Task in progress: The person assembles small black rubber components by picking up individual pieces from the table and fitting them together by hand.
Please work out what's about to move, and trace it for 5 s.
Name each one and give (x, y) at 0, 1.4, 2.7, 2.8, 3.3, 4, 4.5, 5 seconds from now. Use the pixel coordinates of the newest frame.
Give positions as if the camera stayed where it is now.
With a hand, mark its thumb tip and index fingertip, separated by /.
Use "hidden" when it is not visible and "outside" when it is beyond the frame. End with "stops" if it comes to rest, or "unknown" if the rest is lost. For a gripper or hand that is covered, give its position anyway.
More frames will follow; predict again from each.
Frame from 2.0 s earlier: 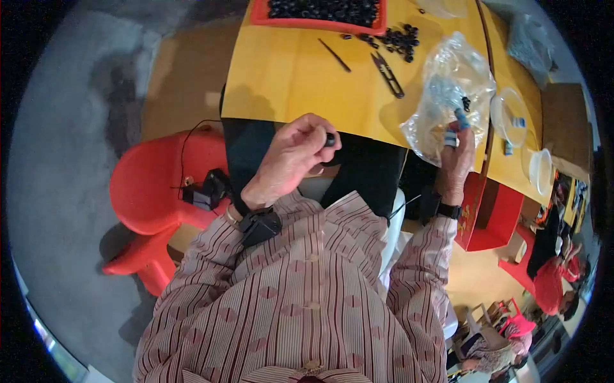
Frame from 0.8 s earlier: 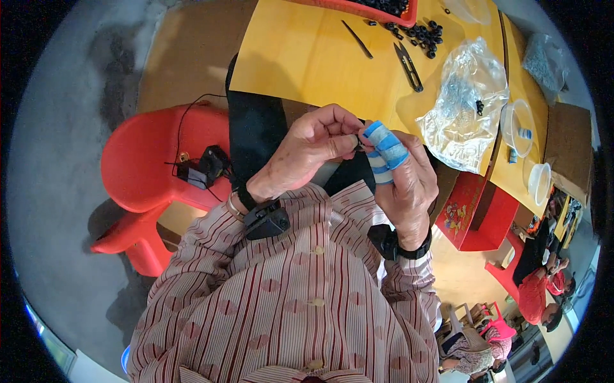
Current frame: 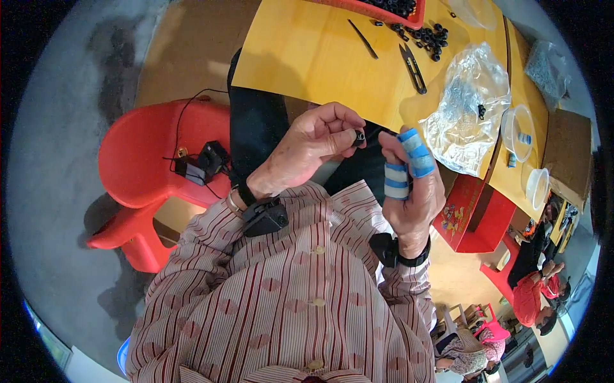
black rubber housing: (359, 138) (357, 104) (359, 103) (361, 106) (367, 123) (376, 139) (377, 147) (375, 152)
small black rubber cap: hidden hidden (366, 120) (368, 123) (378, 135) (387, 141) (388, 147) (384, 156)
tiny silver metal insert: (360, 136) (357, 102) (360, 101) (362, 104) (368, 121) (378, 138) hidden hidden
left hand: (350, 134)/(359, 124) (355, 108)/(357, 100) (361, 111)/(360, 100) (362, 114)/(362, 103) (366, 132)/(369, 115) (371, 149)/(377, 132) (373, 151)/(378, 136) (367, 154)/(373, 140)
right hand: (395, 157)/(404, 130) (430, 62)/(433, 48) (376, 136)/(392, 96) (374, 136)/(398, 100) (377, 142)/(397, 109) (391, 147)/(410, 107) (388, 158)/(407, 118) (383, 165)/(397, 139)

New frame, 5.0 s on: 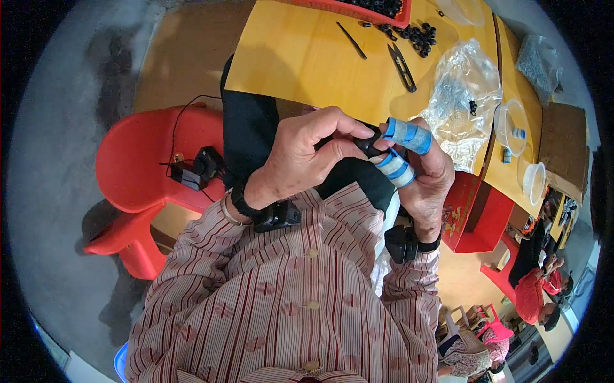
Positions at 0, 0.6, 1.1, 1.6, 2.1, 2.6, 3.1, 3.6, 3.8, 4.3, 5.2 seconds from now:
black rubber housing: (365, 146) (367, 151) (369, 149) (368, 150) (366, 148) (360, 142) (359, 135) (357, 135) (359, 137) (367, 156) (365, 158)
left hand: (357, 148)/(363, 134) (361, 154)/(364, 142) (359, 150)/(372, 138) (356, 153)/(375, 137) (353, 152)/(372, 136) (358, 148)/(369, 130) (345, 141)/(357, 124) (344, 139)/(356, 123) (347, 141)/(360, 125) (352, 158)/(368, 138) (356, 161)/(374, 141)
right hand: (374, 158)/(386, 131) (369, 157)/(379, 127) (370, 155)/(382, 125) (368, 156)/(381, 124) (367, 151)/(376, 119) (365, 147)/(375, 118) (370, 142)/(375, 114) (381, 147)/(377, 123) (377, 145)/(372, 123) (364, 167)/(364, 123) (361, 171)/(364, 122)

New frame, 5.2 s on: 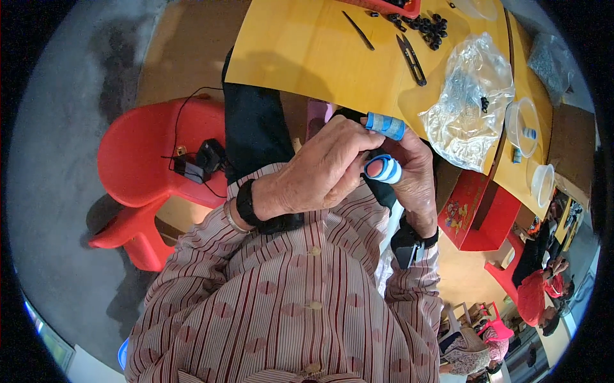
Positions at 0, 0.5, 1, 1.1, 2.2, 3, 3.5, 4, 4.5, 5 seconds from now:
black rubber housing: (371, 156) hidden hidden hidden (356, 162) (350, 167) (347, 171) (349, 161) (343, 155) (342, 163)
left hand: (362, 159)/(381, 139) (355, 158)/(377, 145) (355, 162)/(375, 149) (350, 162)/(373, 149) (336, 156)/(355, 126) (333, 167)/(354, 138) (343, 174)/(352, 133) (339, 162)/(343, 131) (339, 165)/(340, 128) (346, 198)/(352, 139)
right hand: (367, 171)/(371, 118) (363, 173)/(368, 125) (358, 177)/(365, 131) (356, 179)/(363, 131) (346, 190)/(352, 149) (338, 194)/(343, 159) (334, 195)/(347, 165) (334, 184)/(340, 144) (329, 171)/(336, 142) (324, 180)/(337, 152)

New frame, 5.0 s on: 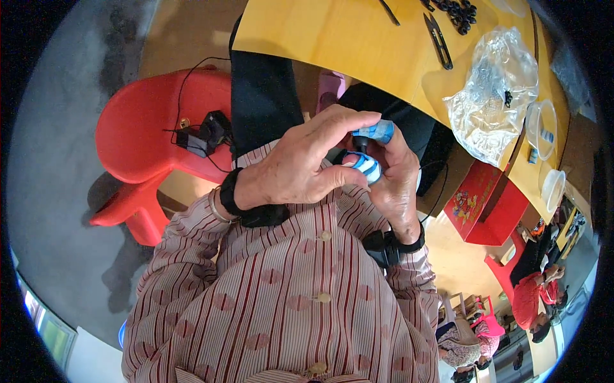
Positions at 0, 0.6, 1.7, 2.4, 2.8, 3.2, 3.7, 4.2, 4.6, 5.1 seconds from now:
small black rubber cap: (361, 146) (356, 153) hidden hidden hidden hidden (350, 153) (349, 149) (348, 148) (357, 150)
left hand: (363, 183)/(375, 119) (360, 194)/(368, 129) (353, 154)/(385, 134) (344, 156)/(365, 136) (344, 153)/(359, 135) (340, 160)/(355, 122) (354, 203)/(369, 125) (356, 198)/(364, 126) (355, 189)/(361, 123) (344, 159)/(371, 141)
right hand: (340, 161)/(356, 131) (341, 165)/(353, 128) (394, 169)/(365, 127) (377, 159)/(353, 130) (374, 148)/(344, 130) (343, 151)/(345, 128) (326, 165)/(352, 143) (324, 165)/(348, 143) (326, 163)/(349, 139) (358, 170)/(341, 130)

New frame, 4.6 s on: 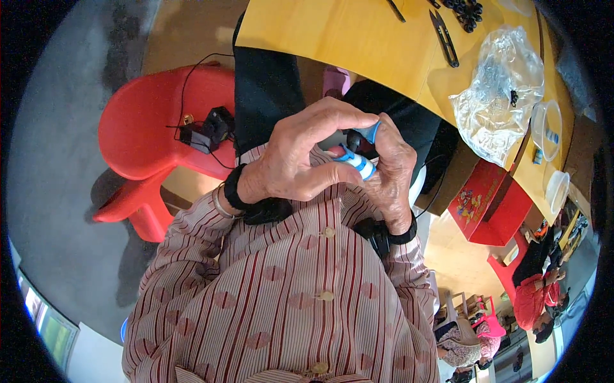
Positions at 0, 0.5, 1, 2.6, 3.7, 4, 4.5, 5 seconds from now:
black rubber housing: (355, 142) (363, 146) (371, 150) (365, 176) (349, 158) (346, 159) (342, 156) (337, 156)
small black rubber cap: (354, 145) (364, 147) (374, 150) (367, 177) (348, 161) (345, 163) (341, 160) hidden
left hand: (361, 187)/(367, 120) (350, 156)/(377, 138) (353, 159)/(377, 137) (359, 185)/(368, 165) (348, 207)/(362, 131) (348, 208)/(358, 134) (344, 205)/(351, 130) (338, 146)/(348, 116)
right hand: (331, 160)/(355, 136) (364, 167)/(347, 127) (392, 165)/(347, 134) (381, 193)/(350, 159) (331, 174)/(354, 151) (335, 178)/(355, 153) (337, 175)/(349, 151) (339, 163)/(343, 136)

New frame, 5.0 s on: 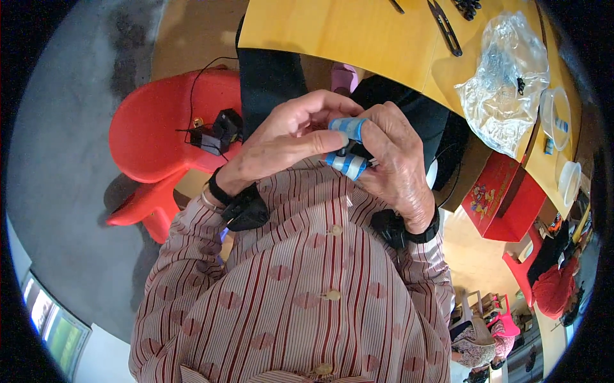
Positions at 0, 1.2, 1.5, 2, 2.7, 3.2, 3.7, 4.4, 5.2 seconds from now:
black rubber housing: (343, 149) (356, 128) (355, 124) (368, 112) (375, 96) (377, 96) (385, 122) (367, 179) (353, 178)
small black rubber cap: hidden (359, 128) (358, 124) (370, 112) (377, 95) (381, 93) (390, 121) (371, 178) (359, 175)
left hand: (344, 138)/(353, 109) (343, 124)/(350, 124) (348, 118)/(358, 113) (356, 105)/(373, 106) (367, 82)/(378, 92) (370, 93)/(383, 95) (372, 118)/(386, 115) (355, 177)/(365, 171) (344, 166)/(356, 169)
right hand: (347, 157)/(349, 128) (363, 142)/(369, 120) (362, 139)/(366, 118) (377, 122)/(381, 108) (390, 105)/(393, 84) (411, 102)/(413, 78) (407, 125)/(411, 94) (384, 183)/(378, 174) (372, 186)/(391, 155)

